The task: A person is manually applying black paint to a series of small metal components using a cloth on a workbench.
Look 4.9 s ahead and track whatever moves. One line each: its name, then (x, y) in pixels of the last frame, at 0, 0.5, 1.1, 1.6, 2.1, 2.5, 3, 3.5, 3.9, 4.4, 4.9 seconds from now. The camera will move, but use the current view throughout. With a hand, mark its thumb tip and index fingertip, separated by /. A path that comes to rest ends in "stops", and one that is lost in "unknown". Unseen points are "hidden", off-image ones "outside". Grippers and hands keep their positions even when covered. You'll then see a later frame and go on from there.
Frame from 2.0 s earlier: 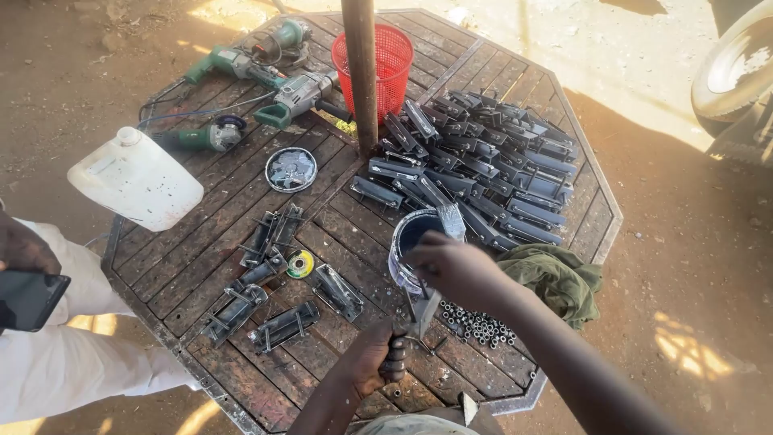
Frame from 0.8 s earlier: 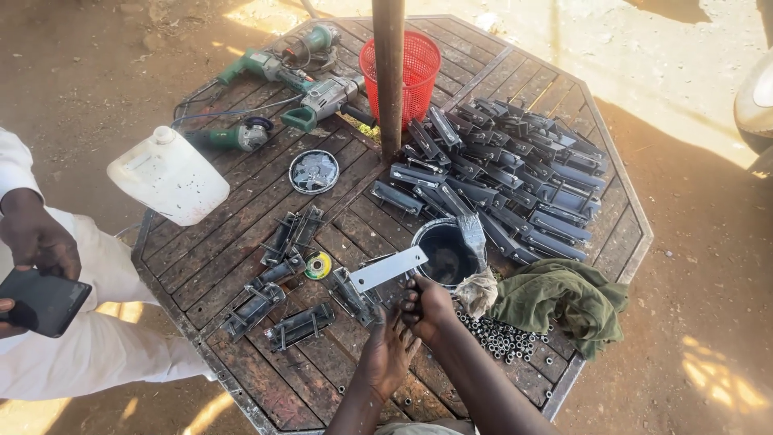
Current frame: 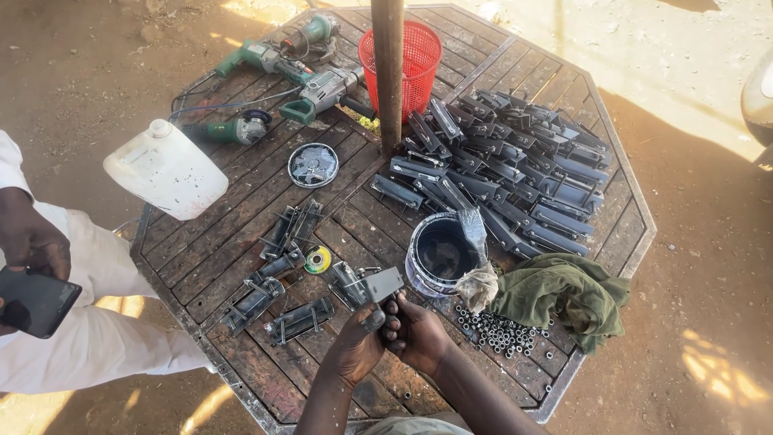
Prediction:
grey metal angle bracket: (377, 288) (400, 293) (403, 276) (409, 303) (415, 301) (394, 273) (375, 261) (373, 253) (367, 249) (377, 245) (386, 262)
paintbrush with rag-wrapped handle: (479, 254) (479, 254) (479, 254) (479, 254) (479, 254) (485, 240) (484, 192) (439, 198) (433, 186) (468, 202) (495, 225)
left hand: (384, 314)/(396, 295) (409, 315)/(411, 308) (391, 311)/(382, 291) (401, 289)/(396, 276) (402, 284)/(401, 280) (371, 278)/(369, 277) (358, 271)/(354, 273) (355, 266)/(351, 267) (349, 261)/(345, 263) (353, 257)/(351, 258) (360, 269)/(357, 272)
right hand: (398, 295)/(396, 312) (391, 328)/(389, 328) (417, 305)/(417, 327) (421, 318)/(434, 344) (432, 302)/(440, 326) (474, 269)/(491, 265) (492, 227)/(501, 217) (446, 235)/(451, 226) (449, 232)/(456, 220) (486, 237)/(488, 237) (512, 241)/(520, 247)

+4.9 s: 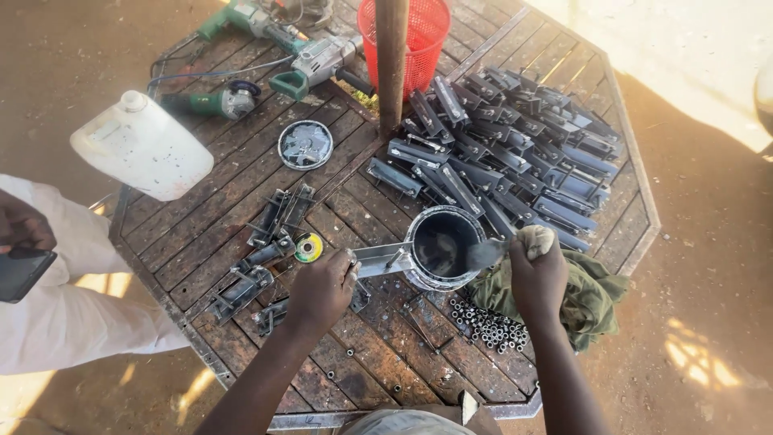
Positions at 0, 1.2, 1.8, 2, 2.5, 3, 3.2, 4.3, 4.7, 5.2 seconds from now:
grey metal angle bracket: (380, 260) (406, 280) (400, 283) (393, 285) (401, 280) (411, 272) (413, 275) (427, 255) (416, 268) (373, 270)
paintbrush with rag-wrapped handle: (507, 247) (490, 283) (514, 277) (502, 281) (515, 253) (531, 247) (524, 245) (547, 241) (545, 236) (498, 232)
left hand: (353, 268)/(350, 270) (379, 289)/(374, 295) (376, 285)/(374, 299) (366, 278)/(368, 295) (372, 271)/(372, 282) (377, 266)/(374, 273) (381, 266)/(380, 273) (390, 256)/(390, 263) (396, 258)/(398, 267) (350, 266)/(351, 268)
right hand: (516, 245)/(525, 251) (501, 274)/(506, 279) (533, 268)/(538, 271) (521, 268)/(527, 274) (536, 247)/(529, 255) (553, 243)/(541, 248) (544, 239)/(539, 244) (559, 238)/(565, 240) (562, 225)/(563, 232) (517, 239)/(511, 234)

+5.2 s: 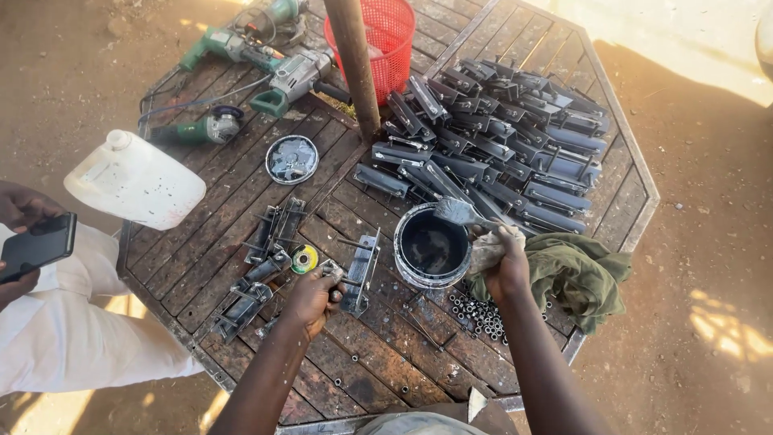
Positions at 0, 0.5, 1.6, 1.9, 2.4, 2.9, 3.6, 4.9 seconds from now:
grey metal angle bracket: (360, 274) (342, 292) (349, 264) (346, 246) (367, 235) (400, 229) (414, 240) (420, 263)
thin metal rod with cross pins: (426, 324) (426, 324) (426, 324) (421, 315) (431, 276) (448, 278) (431, 273) (417, 269)
left hand: (336, 274)/(337, 275) (329, 292)/(329, 300) (310, 252)/(312, 271) (312, 244)/(320, 260) (329, 236)/(330, 257) (359, 226)/(371, 240) (373, 234)/(387, 252) (385, 263)/(401, 279)
right hand: (500, 227)/(495, 222) (496, 238)/(501, 235) (430, 323)/(429, 329) (423, 327)/(427, 327) (430, 308)/(416, 300) (443, 297)/(426, 281) (435, 301)/(416, 287) (408, 314)/(428, 268)

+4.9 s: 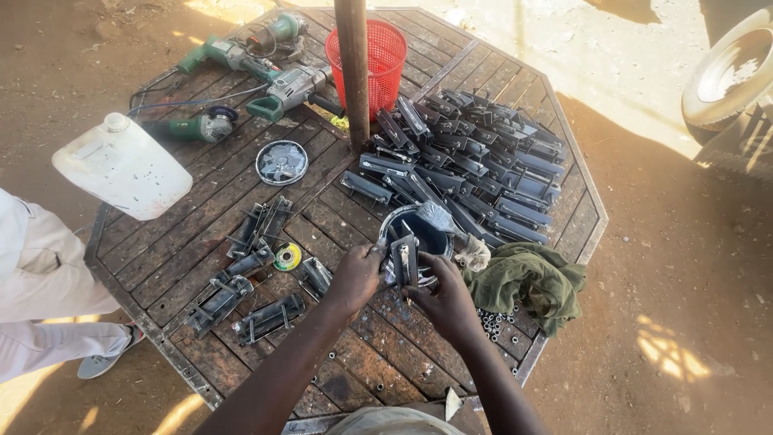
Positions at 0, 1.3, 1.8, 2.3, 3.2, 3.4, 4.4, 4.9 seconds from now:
grey metal angle bracket: (405, 261) (426, 166) stops
worn metal angle bracket: (318, 278) (318, 278) (325, 281) (345, 296) (360, 316) (342, 318) (323, 315) (356, 280)
thin metal rod with cross pins: hidden hidden hidden (365, 302) (374, 313) (379, 310) (364, 314) (375, 329)
left hand: (379, 248)/(392, 265) (324, 289)/(308, 297) (324, 286)/(313, 296) (343, 294)/(343, 297) (355, 289)/(365, 303) (345, 304)/(354, 312) (315, 313)/(318, 310) (349, 299)/(355, 295)
right hand: (399, 292)/(418, 253) (368, 124)/(365, 134) unknown

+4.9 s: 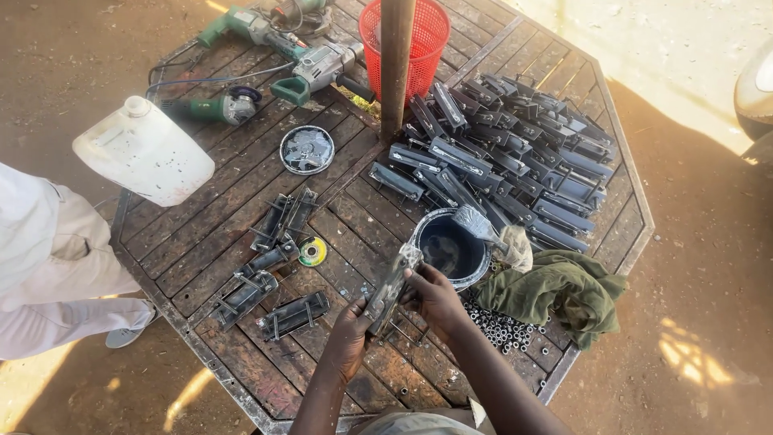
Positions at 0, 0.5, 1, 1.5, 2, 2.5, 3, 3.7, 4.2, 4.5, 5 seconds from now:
paintbrush with rag-wrapped handle: (494, 238) (494, 238) (490, 240) (524, 211) (495, 236) (472, 244) (455, 236) (494, 263) (488, 257) (493, 252) (492, 251)
worn metal angle bracket: (391, 290) (387, 275) (363, 251) (349, 258) (359, 249) (361, 246) (366, 245) (392, 255) (391, 267) (399, 265) (408, 276)
left hand: (381, 305)/(385, 300) (386, 291)/(381, 288) (373, 281)/(373, 280) (350, 287)/(342, 280) (350, 273)/(353, 282) (353, 273)/(358, 274) (349, 269)/(355, 280) (366, 279)/(365, 282) (374, 292)/(381, 283) (382, 300)/(387, 287) (379, 302)/(379, 285)
right hand: (405, 276)/(402, 268) (438, 251)/(439, 250) (493, 249)/(497, 248) (535, 217)/(537, 202) (522, 219)/(507, 206) (471, 243)/(470, 231) (450, 228)/(452, 231) (519, 241)/(515, 250) (498, 256)/(496, 259) (513, 248)/(499, 247) (495, 254)/(496, 258)

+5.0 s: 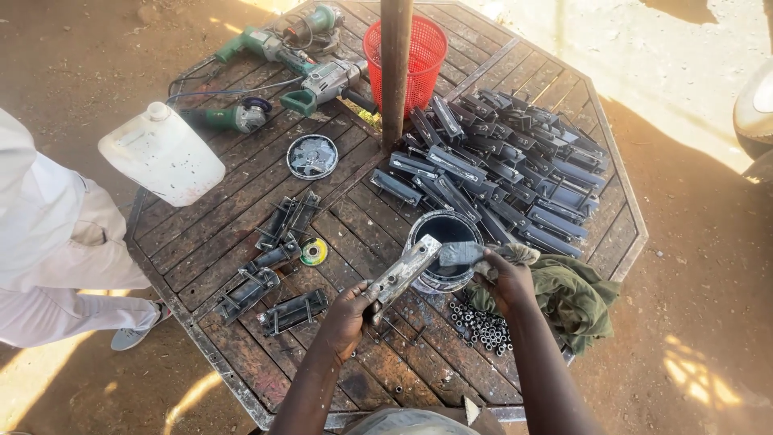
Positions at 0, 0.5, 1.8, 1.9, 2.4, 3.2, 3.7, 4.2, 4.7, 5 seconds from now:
paintbrush with rag-wrapped handle: (486, 254) (488, 250) (484, 239) (494, 237) (452, 265) (470, 248) (521, 215) (483, 238) (495, 282) (545, 277)
worn metal angle bracket: (402, 273) (398, 272) (412, 265) (416, 265) (424, 245) (433, 246) (432, 248) (443, 231) (460, 237) (473, 251)
left hand: (373, 297)/(375, 282) (372, 297)/(377, 290) (372, 265)/(378, 285) (374, 265)/(380, 284) (392, 260)/(402, 275) (401, 254)/(408, 272) (397, 254)/(401, 278) (402, 245)/(410, 268) (426, 251)/(442, 275) (442, 271)/(452, 269)
right hand: (485, 251)/(486, 257) (492, 240)/(487, 249) (483, 232)/(490, 238) (489, 232)/(497, 236) (444, 275)/(445, 265) (464, 256)/(467, 248) (508, 223)/(509, 227) (484, 242)/(483, 235) (495, 286)/(493, 277) (542, 279)/(533, 263)

